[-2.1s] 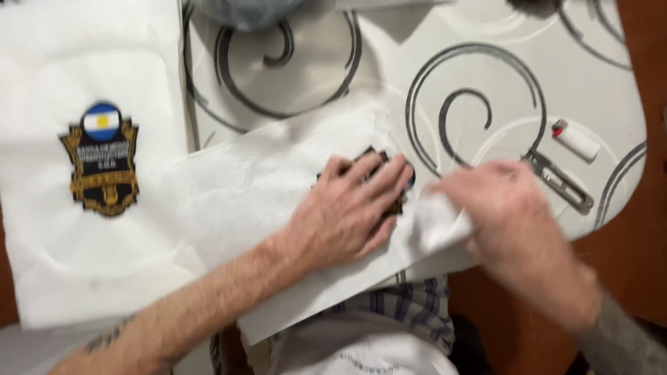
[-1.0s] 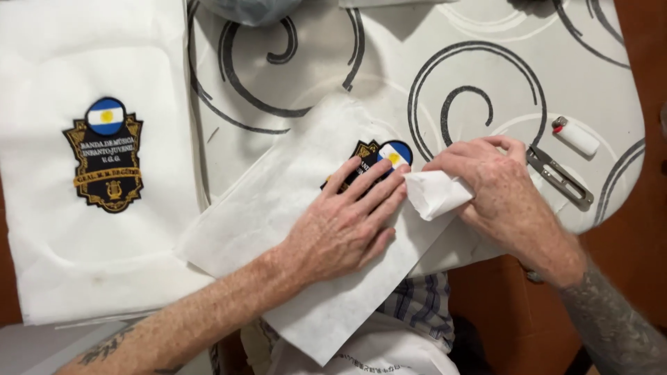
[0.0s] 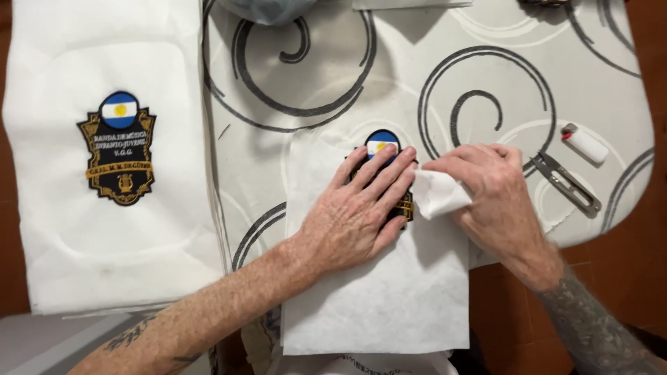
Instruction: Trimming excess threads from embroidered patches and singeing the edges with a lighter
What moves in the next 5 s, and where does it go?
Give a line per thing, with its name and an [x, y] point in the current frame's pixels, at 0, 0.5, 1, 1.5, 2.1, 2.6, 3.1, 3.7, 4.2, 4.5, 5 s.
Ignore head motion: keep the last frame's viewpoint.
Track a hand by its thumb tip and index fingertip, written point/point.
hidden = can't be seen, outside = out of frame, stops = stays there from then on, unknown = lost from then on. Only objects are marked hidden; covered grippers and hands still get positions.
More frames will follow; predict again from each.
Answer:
white tear-away backing sheet: [375, 250] [384, 248] [386, 250] [388, 250] [384, 250] [390, 256] [403, 261] [400, 259] [404, 265] [396, 263] [423, 262]
left hand: [403, 222]/[416, 165] [409, 212]/[401, 186] [411, 212]/[406, 186] [416, 255]/[414, 193] [418, 253]/[414, 202] [416, 256]/[413, 202] [411, 246]/[415, 193] [411, 243]/[409, 196] [402, 250]/[411, 205] [411, 256]/[414, 198] [405, 250]/[405, 197]
right hand: [433, 197]/[427, 166] [434, 210]/[430, 169] [425, 200]/[435, 188] [433, 220]/[429, 187] [434, 220]/[433, 199] [443, 224]/[431, 205] [435, 227]/[438, 211] [427, 221]/[437, 213] [445, 224]/[431, 200] [424, 246]/[426, 220] [441, 235]/[436, 200]

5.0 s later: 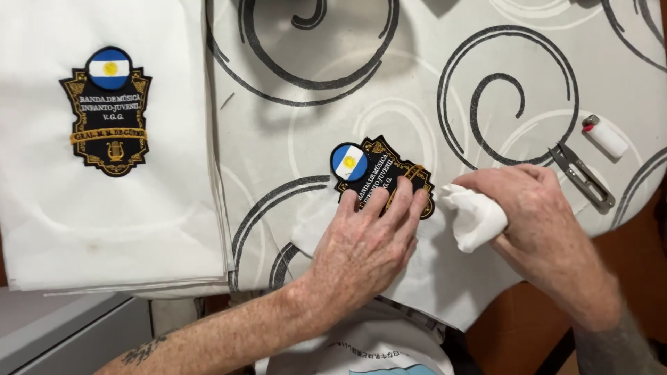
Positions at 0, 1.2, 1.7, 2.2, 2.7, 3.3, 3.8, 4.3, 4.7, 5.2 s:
black and gold embroidered patch: [384, 181] [382, 183] [379, 189] [379, 197] [372, 203] [374, 203] [370, 201] [348, 218] [353, 226] [368, 228]
white tear-away backing sheet: [432, 255] [453, 260] [468, 259] [467, 245] [460, 251] [449, 253] [463, 241] [469, 142] [402, 122] [394, 118]
left hand: [416, 242]/[421, 187] [425, 246]/[428, 187] [422, 239]/[424, 175] [408, 228]/[421, 177] [409, 233]/[424, 195] [413, 249]/[423, 190] [413, 250]/[420, 187] [334, 256]/[365, 213] [345, 285]/[360, 244] [374, 290]/[381, 280]
right hand: [453, 229]/[451, 191] [453, 229]/[452, 204] [446, 222]/[458, 207] [438, 227]/[450, 200] [434, 235]/[441, 205] [437, 239]/[436, 212] [456, 228]/[446, 195] [429, 221]/[432, 197] [390, 285]/[400, 262] [402, 282]/[390, 270]

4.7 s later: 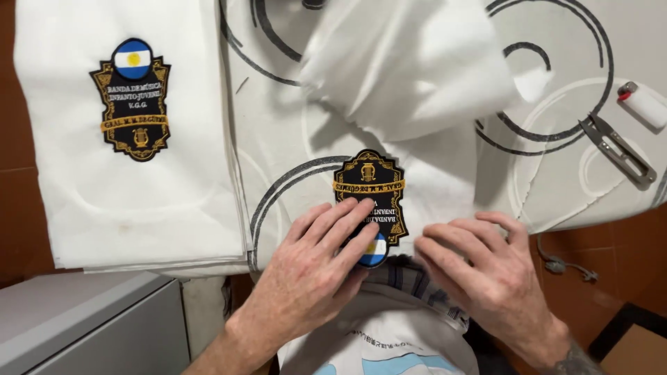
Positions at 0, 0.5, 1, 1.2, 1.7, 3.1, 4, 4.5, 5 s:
black and gold embroidered patch: [369, 206] [384, 207] [387, 193] [391, 190] [395, 187] [395, 192] [404, 196] [404, 195] [398, 197]
white tear-away backing sheet: [417, 99] [409, 95] [398, 85] [391, 81] [396, 79] [407, 90] [416, 90] [420, 94] [415, 103]
left hand: [362, 265]/[376, 223] [391, 268]/[398, 259] [397, 252]/[408, 235] [407, 247]/[413, 230] [418, 243]/[411, 232] [413, 237]/[416, 229] [414, 246]/[426, 234] [417, 238]/[426, 230] [413, 237]/[421, 229]
right hand: [408, 265]/[417, 241] [420, 261]/[408, 249] [424, 245]/[424, 232] [422, 237]/[427, 224] [429, 238]/[436, 213] [430, 249]/[435, 223] [447, 232]/[447, 209] [454, 223]/[451, 204] [433, 227]/[441, 208]

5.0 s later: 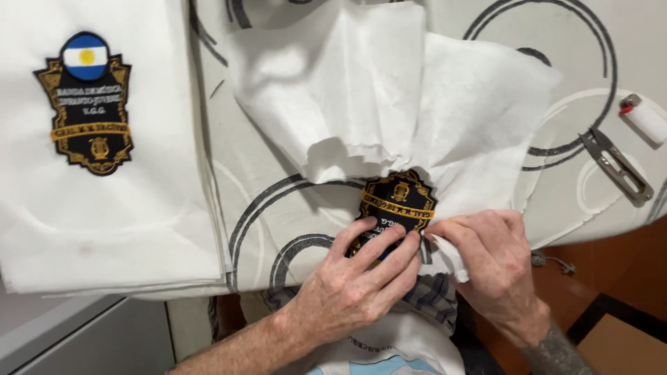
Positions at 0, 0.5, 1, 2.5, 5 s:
black and gold embroidered patch: [392, 219] [392, 221] [391, 222] [399, 223] [408, 240]
white tear-away backing sheet: [412, 109] [413, 111] [421, 107] [403, 115] outside
left hand: [408, 265]/[416, 254] [405, 268]/[414, 256] [412, 283]/[415, 251] [412, 242]/[417, 225] [434, 242]/[396, 189]
right hand: [427, 244]/[436, 225] [448, 237]/[432, 224] [430, 234]/[434, 226] [453, 228]/[445, 215] outside

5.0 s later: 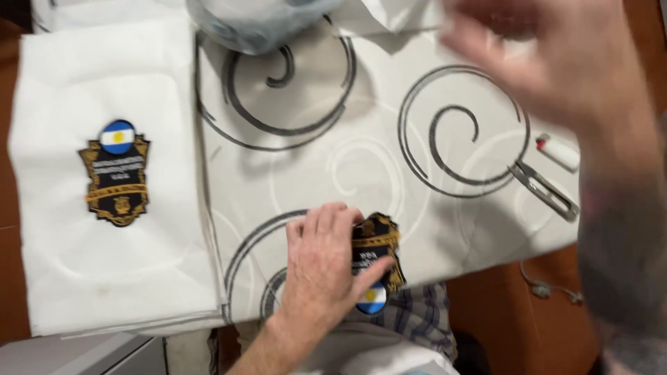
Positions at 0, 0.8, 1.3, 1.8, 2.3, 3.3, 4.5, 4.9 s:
black and gold embroidered patch: [370, 260] [377, 281] [376, 270] [375, 261] [374, 264] [383, 265] [375, 254] [379, 256]
metal thread snips: [544, 190] [544, 190] [543, 195] [435, 282] [428, 273] [433, 268] [448, 278] [446, 262]
left hand: [392, 262]/[355, 218] [408, 261]/[397, 248] [405, 251]/[393, 235] [402, 243]/[397, 223] [399, 243]/[389, 224] [405, 243]/[394, 225] [399, 238]/[388, 220] [407, 251]/[397, 217]
right hand: [445, 36]/[456, 16] [417, 260]/[413, 261] [529, 203]/[540, 159] [437, 268]/[412, 246] [433, 261]/[411, 245] [443, 260]/[418, 242] [452, 271]/[421, 249] [419, 257]/[415, 258]

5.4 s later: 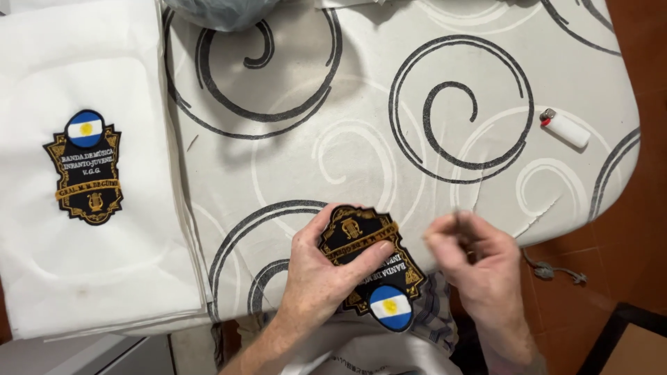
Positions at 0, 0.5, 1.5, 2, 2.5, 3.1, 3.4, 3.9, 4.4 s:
black and gold embroidered patch: [370, 266] [368, 269] [290, 263] [314, 268] [333, 251] [332, 254] [307, 254] [287, 251] [259, 244]
metal thread snips: [466, 240] [447, 215] [394, 160] [360, 124] [432, 231] [405, 235] [399, 212] [360, 219] [365, 47]
left hand: [390, 247]/[370, 221] [389, 244]/[377, 227] [284, 251]/[277, 215] [315, 255]/[302, 229] [329, 245]/[322, 216] [350, 257]/[346, 230] [335, 257]/[330, 233] [296, 251]/[298, 226] [274, 243]/[278, 215]
right hand: [433, 239]/[427, 231] [399, 219]/[403, 215] unknown

